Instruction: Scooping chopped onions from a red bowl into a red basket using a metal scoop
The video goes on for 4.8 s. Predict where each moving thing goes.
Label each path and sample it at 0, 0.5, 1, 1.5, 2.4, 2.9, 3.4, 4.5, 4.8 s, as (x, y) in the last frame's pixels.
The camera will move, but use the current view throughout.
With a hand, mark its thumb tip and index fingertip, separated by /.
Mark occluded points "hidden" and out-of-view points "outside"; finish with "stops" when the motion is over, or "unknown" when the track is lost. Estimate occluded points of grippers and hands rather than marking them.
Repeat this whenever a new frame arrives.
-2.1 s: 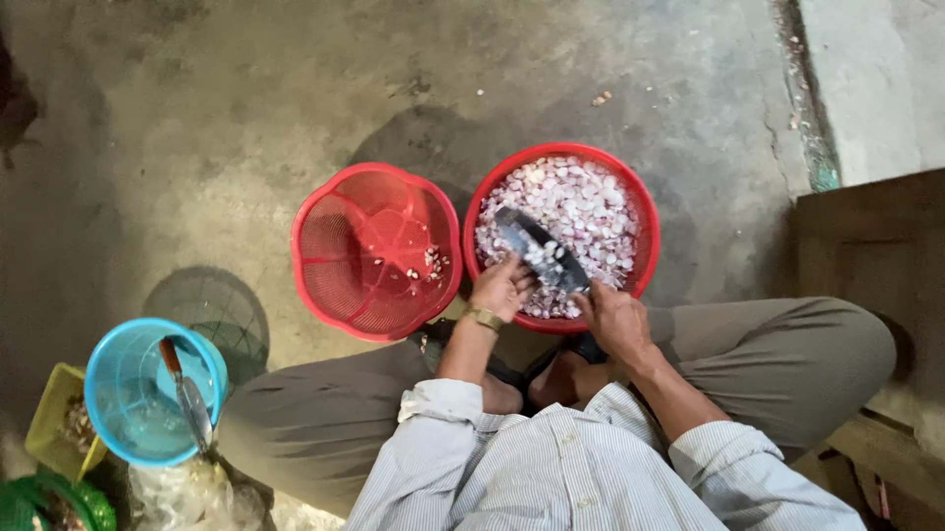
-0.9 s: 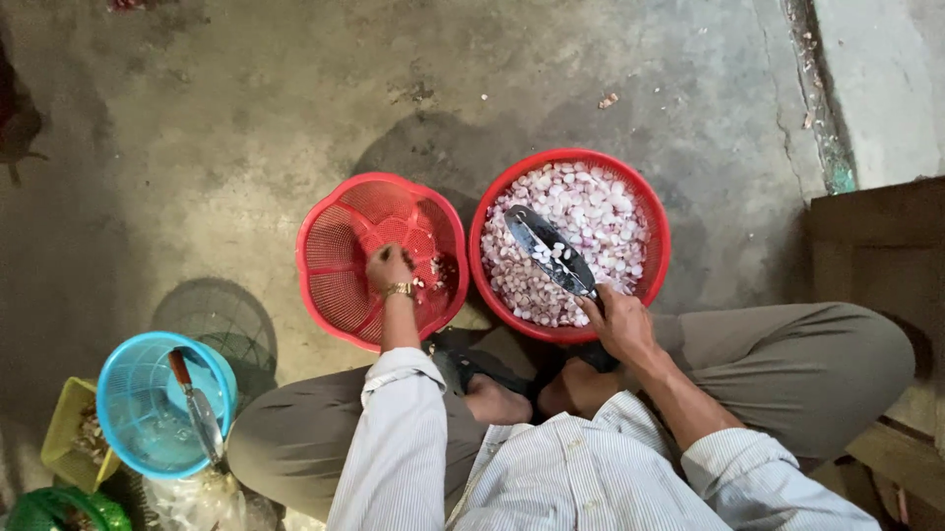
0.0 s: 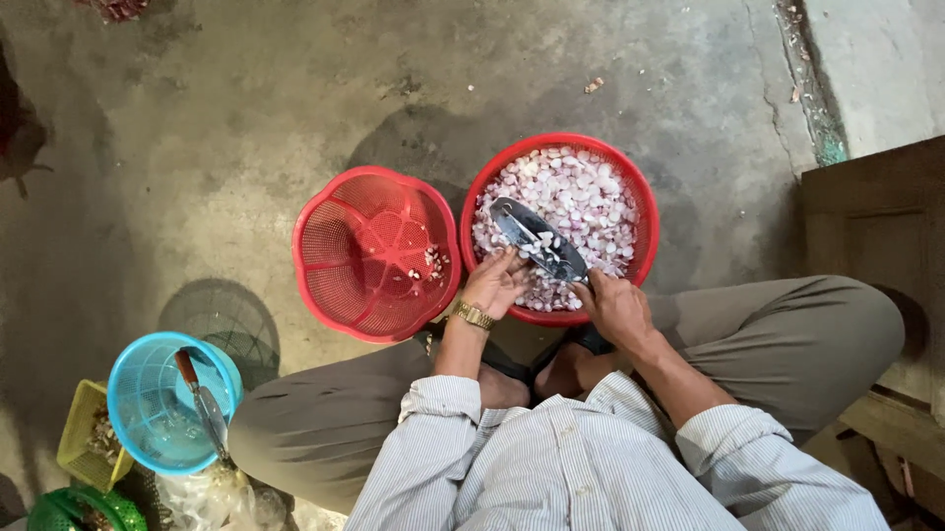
black handheld slicer: (539, 240) (544, 239) (547, 236) (544, 236) (526, 255) (534, 245) (533, 251) (548, 232) (535, 247)
left hand: (510, 246)/(510, 254) (504, 243)/(498, 244) (434, 280)/(434, 259) (431, 271)/(431, 271) (486, 238)/(496, 242) (517, 245)/(511, 259) (512, 241)/(509, 250) (517, 239)/(526, 248) (511, 215)/(506, 247)

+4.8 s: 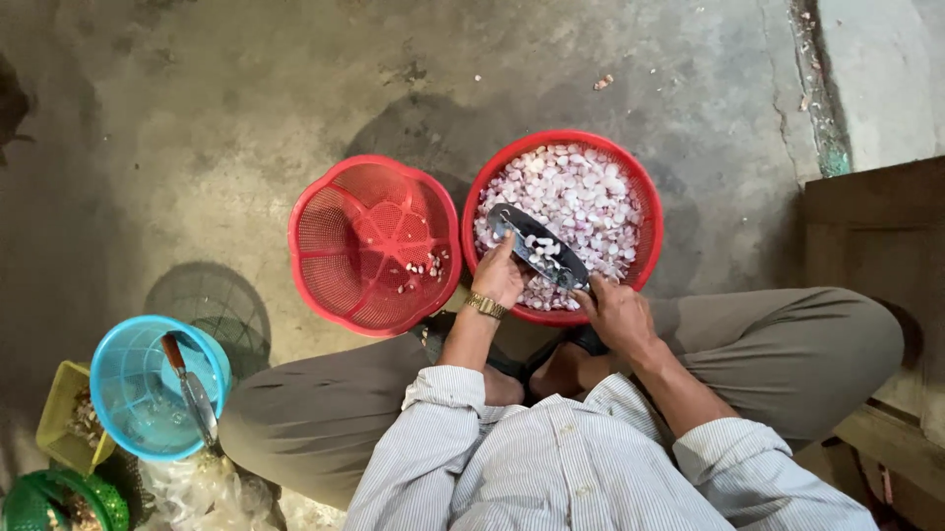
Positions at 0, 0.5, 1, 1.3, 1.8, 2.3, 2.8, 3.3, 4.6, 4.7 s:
black handheld slicer: (539, 246) (566, 227) (558, 232) (550, 232) (544, 234) (543, 241) (545, 239) (532, 251) (552, 236) (552, 234)
left hand: (518, 213)/(511, 245) (526, 255)/(521, 237) (419, 269)/(413, 269) (429, 279)/(425, 278) (431, 270)/(428, 271) (436, 265)/(430, 264) (435, 244)/(434, 256) (491, 230)/(501, 230) (424, 283)/(421, 278) (422, 281)/(418, 277)
right hand: (577, 297)/(593, 292) (592, 284)/(610, 286) (588, 288)/(601, 282) (581, 284)/(593, 274) (577, 284)/(589, 277) (579, 290)/(591, 280) (578, 291)/(590, 279) (575, 299)/(586, 284) (587, 288)/(600, 275) (587, 287)/(600, 274)

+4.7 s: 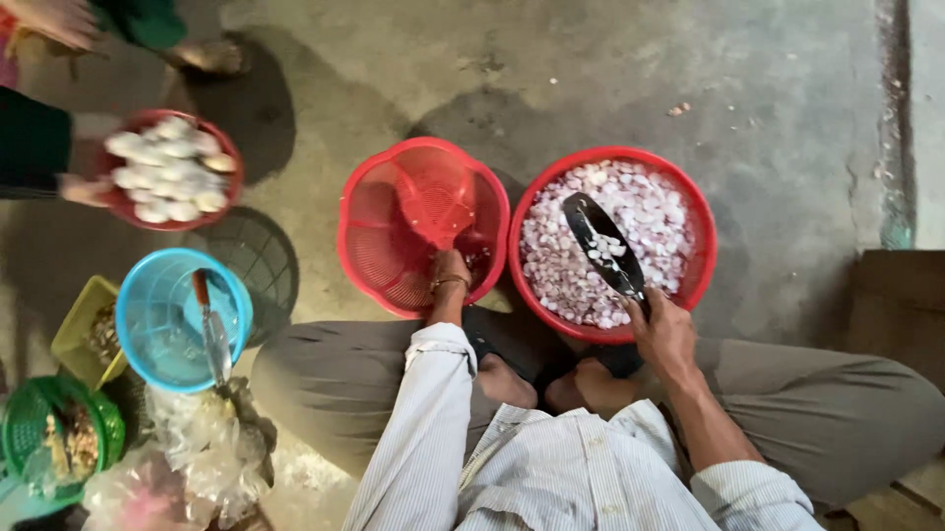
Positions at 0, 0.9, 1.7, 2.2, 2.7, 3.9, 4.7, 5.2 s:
black handheld slicer: (604, 246) (592, 244) (587, 249) (610, 239) (596, 243) (638, 228) (664, 216) (606, 233)
left hand: (454, 265)/(451, 261) (527, 224)/(526, 227) (557, 236)/(558, 252) (448, 244)/(450, 246) (464, 245)/(463, 247) (523, 232)/(524, 232) (575, 221)/(574, 218) (558, 224)/(554, 217)
right hand: (629, 307)/(644, 296) (619, 301)/(631, 291) (615, 307)/(629, 297) (628, 298)/(646, 288) (619, 301)/(634, 290) (644, 295)/(643, 310) (659, 286)/(656, 304) (625, 301)/(633, 302)

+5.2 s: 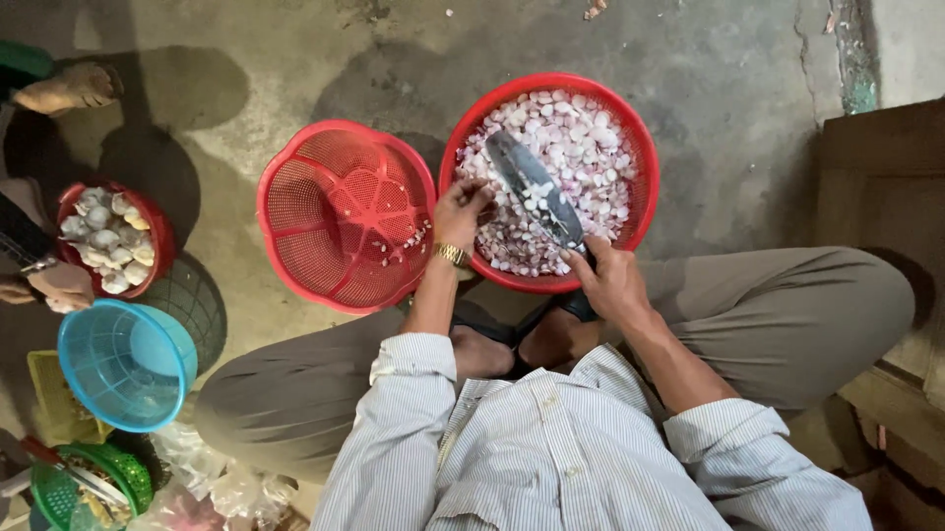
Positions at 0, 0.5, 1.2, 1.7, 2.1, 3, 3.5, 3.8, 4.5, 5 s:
black handheld slicer: (534, 190) (516, 221) (568, 169) (560, 176) (560, 171) (557, 170) (566, 170) (562, 170) (524, 215) (534, 199)
left hand: (488, 190)/(483, 183) (475, 193)/(481, 203) (478, 206)/(475, 198) (499, 192)/(495, 188) (472, 209)/(476, 199) (478, 167)/(486, 176) (491, 174)/(489, 174) (499, 172)/(497, 170) (478, 186)/(486, 195) (506, 209)/(504, 218)
right hand: (569, 258)/(579, 256) (565, 271)/(577, 257) (588, 239)/(603, 243) (583, 245)/(597, 244) (581, 240)/(594, 241) (580, 245)/(591, 246) (586, 241)/(598, 240) (585, 242)/(597, 242) (569, 267)/(582, 253) (572, 259)/(589, 257)

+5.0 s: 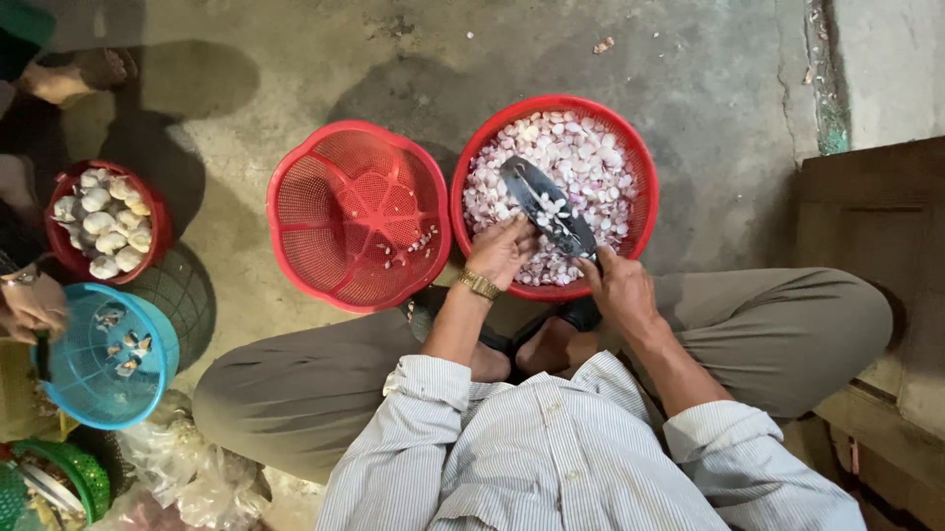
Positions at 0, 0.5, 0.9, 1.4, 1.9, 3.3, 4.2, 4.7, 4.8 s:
black handheld slicer: (548, 208) (556, 205) (559, 202) (557, 204) (545, 211) (557, 204) (558, 203) (540, 214) (532, 225)
left hand: (521, 215)/(518, 224) (534, 225)/(536, 230) (386, 246)/(376, 246) (388, 245)/(385, 247) (487, 206)/(492, 207) (534, 234)/(534, 230) (401, 245)/(390, 246) (488, 208)/(491, 211) (488, 204)/(499, 211)

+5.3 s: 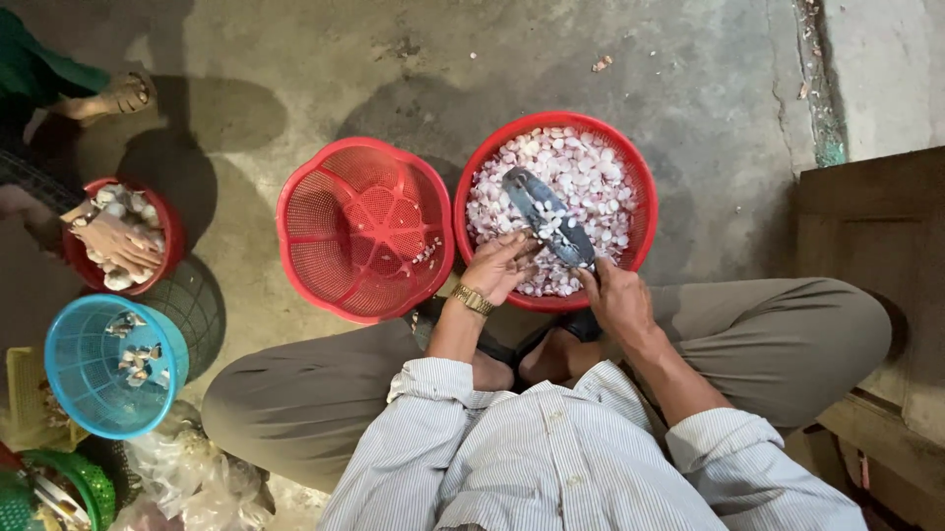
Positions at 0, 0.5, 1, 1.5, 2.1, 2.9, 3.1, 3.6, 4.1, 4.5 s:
black handheld slicer: (548, 218) (546, 221) (559, 209) (558, 211) (537, 231) (535, 238) (539, 232) (560, 208) (557, 217) (552, 222)
left hand: (524, 231)/(527, 234) (522, 230)/(524, 237) (425, 252)/(420, 257) (425, 248)/(420, 248) (478, 218)/(481, 218) (518, 217)/(508, 231) (515, 225)/(517, 234) (416, 232)/(418, 233) (417, 250)/(415, 252) (402, 277)/(400, 275)
right hand: (582, 276)/(596, 276) (581, 275)/(596, 263) (595, 268)/(607, 248) (590, 269)/(605, 254) (574, 285)/(587, 274) (576, 287)/(592, 288) (578, 282)/(597, 283) (593, 267)/(607, 251) (589, 270)/(604, 255) (589, 276)/(601, 259)

